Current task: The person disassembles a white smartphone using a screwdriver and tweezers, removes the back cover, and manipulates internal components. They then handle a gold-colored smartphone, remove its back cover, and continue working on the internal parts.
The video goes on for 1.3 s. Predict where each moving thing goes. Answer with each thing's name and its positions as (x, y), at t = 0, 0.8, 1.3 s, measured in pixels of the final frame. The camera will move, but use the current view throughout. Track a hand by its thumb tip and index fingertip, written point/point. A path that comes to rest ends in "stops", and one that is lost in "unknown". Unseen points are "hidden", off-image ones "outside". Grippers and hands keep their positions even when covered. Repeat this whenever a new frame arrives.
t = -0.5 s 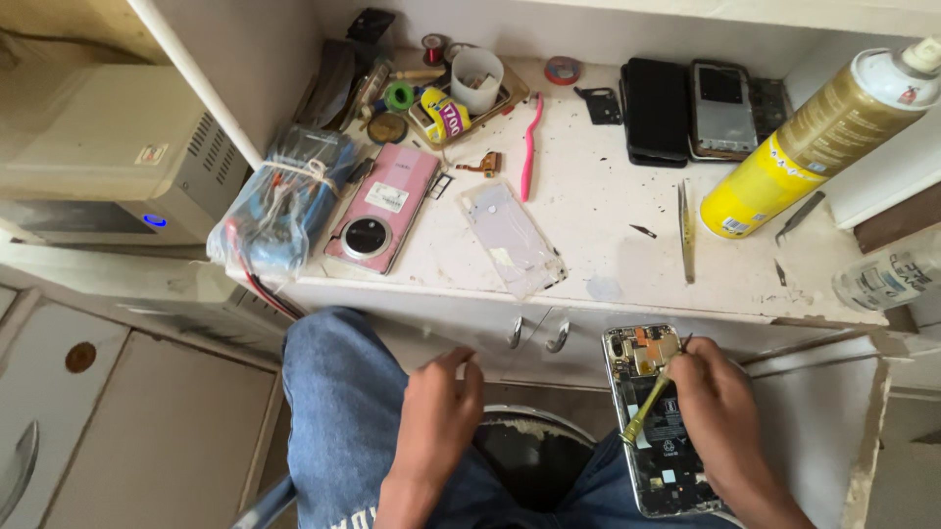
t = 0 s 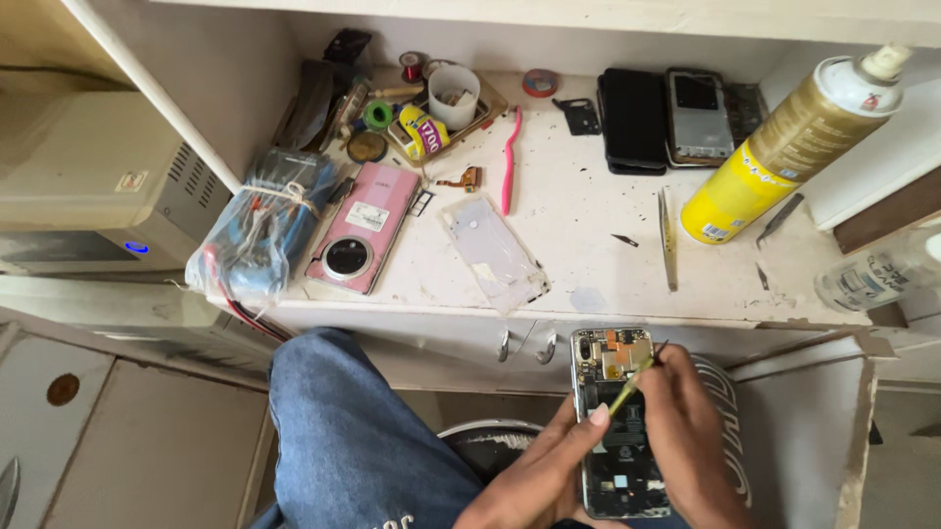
opened smartphone with exposed internals: (619, 423) (587, 405) (560, 254)
small yellow-green screwdriver: (628, 386) (603, 373) (572, 238)
left hand: (596, 408)/(607, 392) (586, 403)/(583, 373) (577, 251)/(546, 256)
right hand: (650, 372)/(638, 377) (617, 364)/(610, 362) (627, 350)/(632, 324)

